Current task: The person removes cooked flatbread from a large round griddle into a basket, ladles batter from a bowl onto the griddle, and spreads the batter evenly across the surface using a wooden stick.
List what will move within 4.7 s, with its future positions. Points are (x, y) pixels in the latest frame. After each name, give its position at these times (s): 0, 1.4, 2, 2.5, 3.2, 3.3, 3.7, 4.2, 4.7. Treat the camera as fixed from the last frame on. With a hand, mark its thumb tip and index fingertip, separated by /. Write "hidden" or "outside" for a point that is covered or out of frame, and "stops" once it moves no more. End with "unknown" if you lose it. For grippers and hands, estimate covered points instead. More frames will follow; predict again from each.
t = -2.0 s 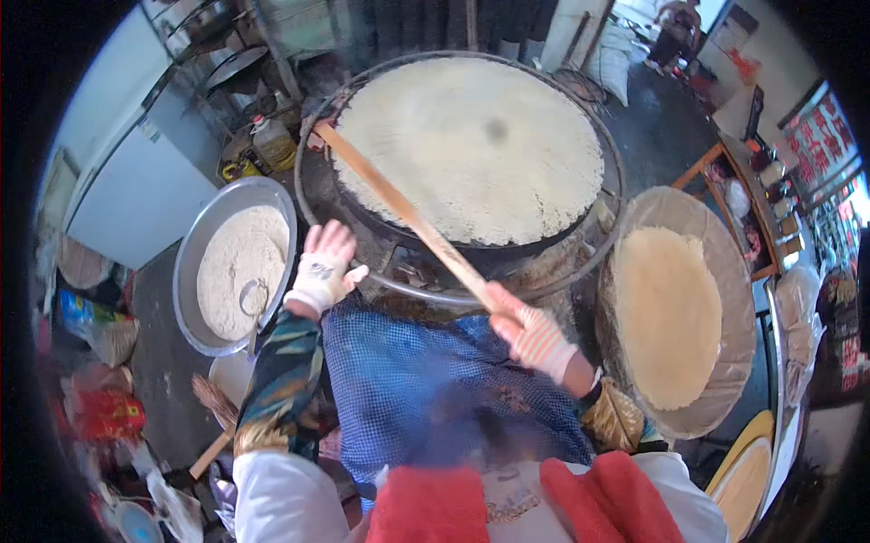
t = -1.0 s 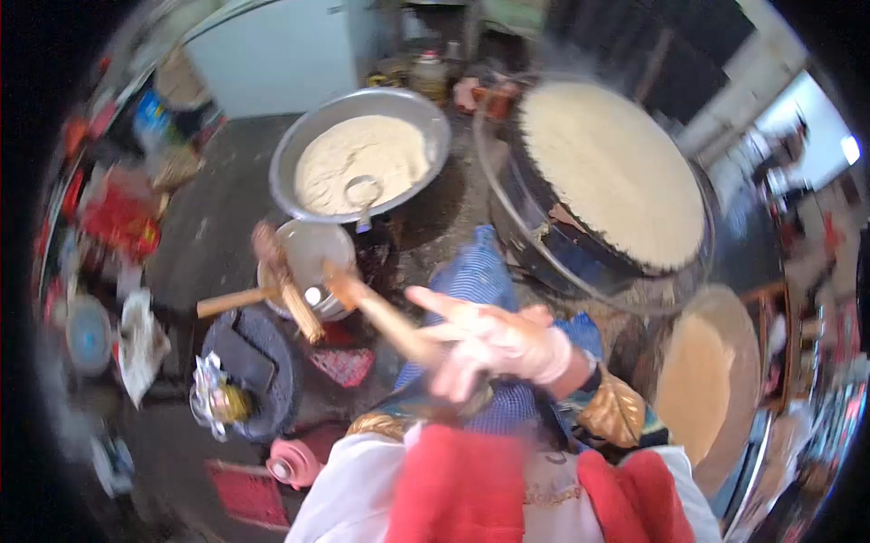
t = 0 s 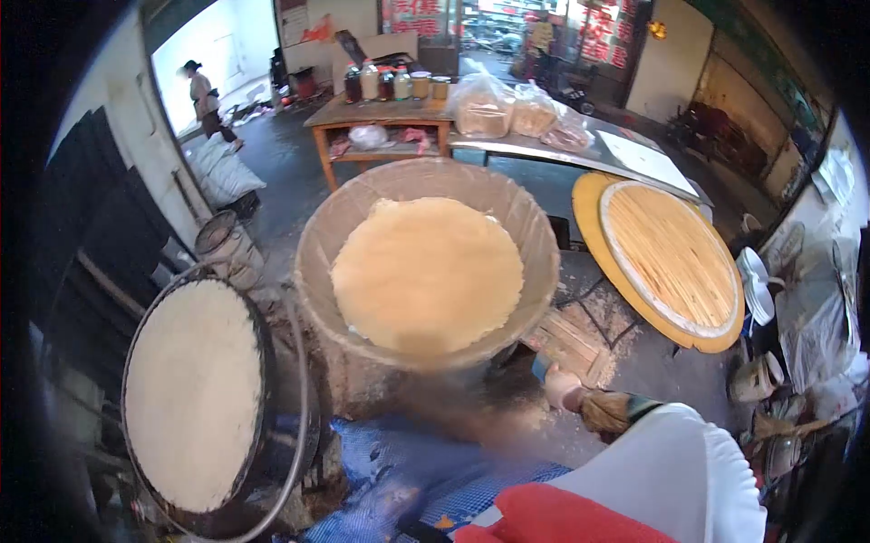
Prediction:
blue scraper: (541, 368) (249, 484) (223, 496) (229, 488) (228, 488) (228, 486) (228, 485) (202, 499) (179, 501)
large thin cooked flatbread: (193, 394) (193, 394) (193, 406) (190, 398) (199, 403) (199, 403) (197, 398) (189, 387) (182, 375)
left hand: outside/(277, 540) outside outside/(217, 537) (372, 477)/(369, 476) outside outside outside outside outside
right hand: (548, 374)/(562, 358) (250, 438)/(249, 438) (238, 458)/(238, 456) (238, 453)/(237, 450) (236, 455)/(234, 453) (234, 454)/(234, 451) (231, 452)/(233, 448) (218, 469)/(212, 470) (193, 473)/(191, 473)

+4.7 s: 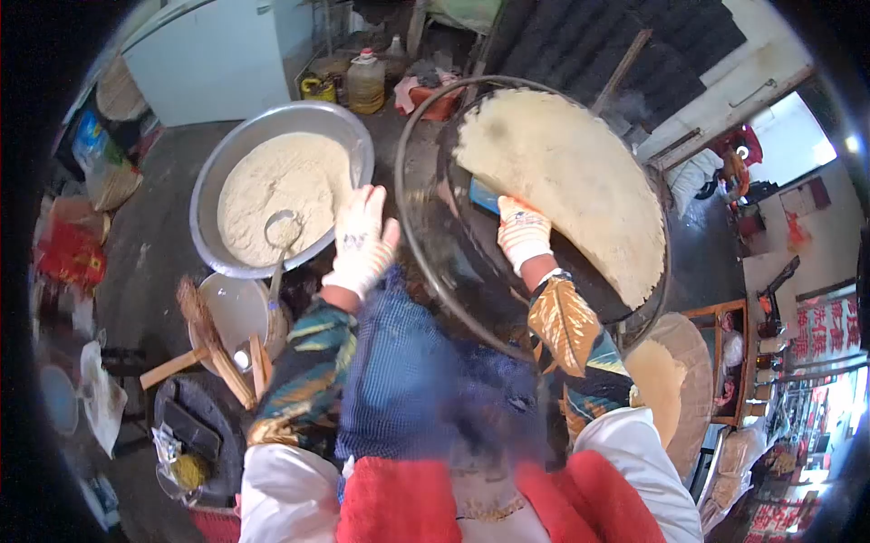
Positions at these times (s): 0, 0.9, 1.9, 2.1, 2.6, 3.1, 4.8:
blue scraper: (485, 197) (486, 193) (497, 159) (498, 152) (501, 152) (514, 145) (552, 536)
large thin cooked flatbread: (571, 183) (588, 194) (578, 177) (583, 176) (590, 184) (588, 186) (646, 364)
left hand: (392, 224)/(380, 188) (493, 382)/(491, 373) (372, 263)/(371, 224) (360, 199)/(371, 161) (439, 284)/(433, 277) (434, 353)/(429, 313) (661, 358)/(653, 317)
right hand: (509, 216)/(504, 209) (500, 216)/(497, 222) (511, 178)/(508, 173) (514, 173)/(513, 167) (516, 171)/(514, 167) (512, 180)/(509, 176) outside

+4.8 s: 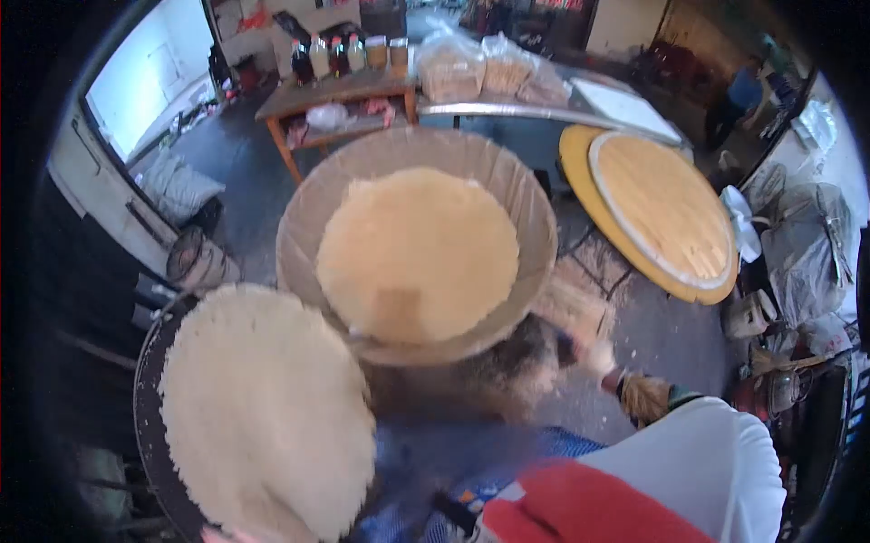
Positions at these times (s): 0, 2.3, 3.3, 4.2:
large thin cooked flatbread: (265, 414) (385, 166) (405, 252) (405, 252)
left hand: (222, 501)/(207, 481) (346, 531)/(324, 527) (368, 527)/(347, 523) outside
right hand: (580, 339)/(578, 316) (344, 195)/(336, 187) (386, 313)/(397, 315) outside

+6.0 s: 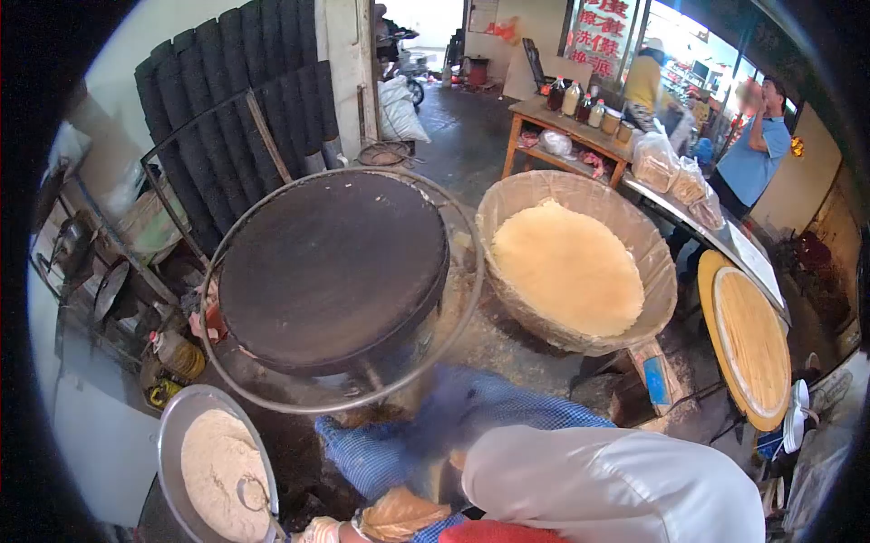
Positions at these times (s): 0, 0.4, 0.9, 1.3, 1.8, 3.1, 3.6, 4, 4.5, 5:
long orange-brown wooden stick: hidden hidden (550, 269) (259, 424) (264, 383) (278, 393) (309, 340) (336, 298) (370, 250) (410, 237)
metal ladle with blue handle: (264, 508) (264, 508) (264, 508) (258, 500) (208, 442) (266, 530) (256, 519) (246, 508) (233, 491) (335, 284)

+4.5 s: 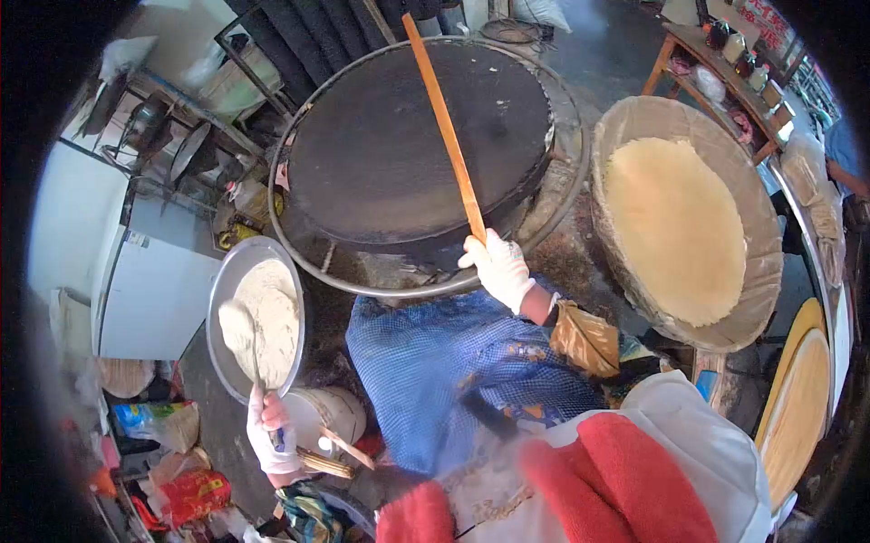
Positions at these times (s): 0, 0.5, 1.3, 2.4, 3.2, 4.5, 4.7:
long orange-brown wooden stick: (446, 133) (504, 126) (518, 124) hidden (455, 180) (486, 146) (483, 150)
metal ladle with blue handle: (249, 353) (394, 165) (428, 165) hidden (285, 384) stops
left hand: (254, 393)/(263, 393) (371, 285)/(367, 245) (395, 272)/(392, 239) unknown
right hand: (473, 244)/(478, 251) (517, 220)/(525, 233) (530, 208)/(536, 208) unknown

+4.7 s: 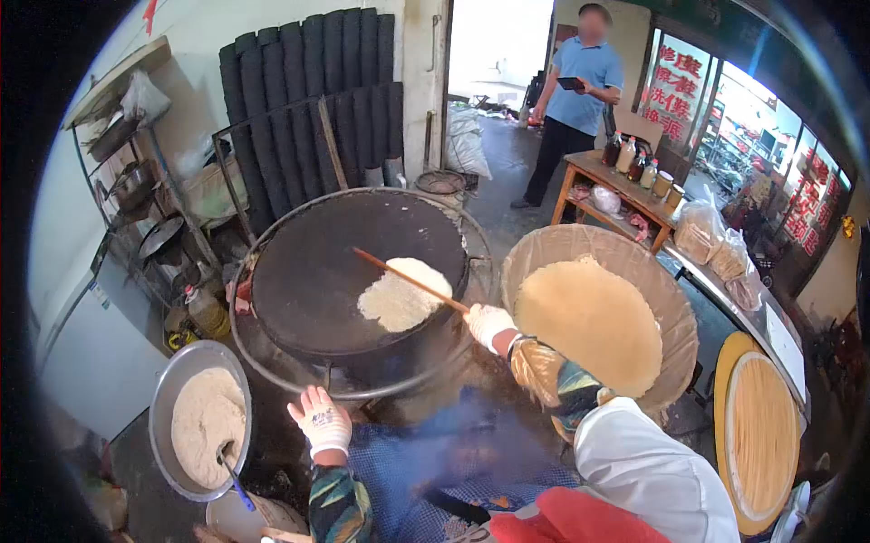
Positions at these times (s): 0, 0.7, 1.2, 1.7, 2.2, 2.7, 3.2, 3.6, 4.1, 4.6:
long orange-brown wooden stick: (412, 281) (402, 281) (406, 279) (395, 298) (408, 279) (407, 284) (404, 289) (412, 280) stops
left hand: (338, 410)/(319, 390) (370, 409)/(350, 390) (344, 407)/(324, 390) (374, 407)/(353, 389) (351, 407)/(331, 390) (376, 406)/(355, 387) (375, 407)/(355, 388) (351, 406)/(332, 391) (327, 405)/(308, 387) (393, 408)/(371, 386)

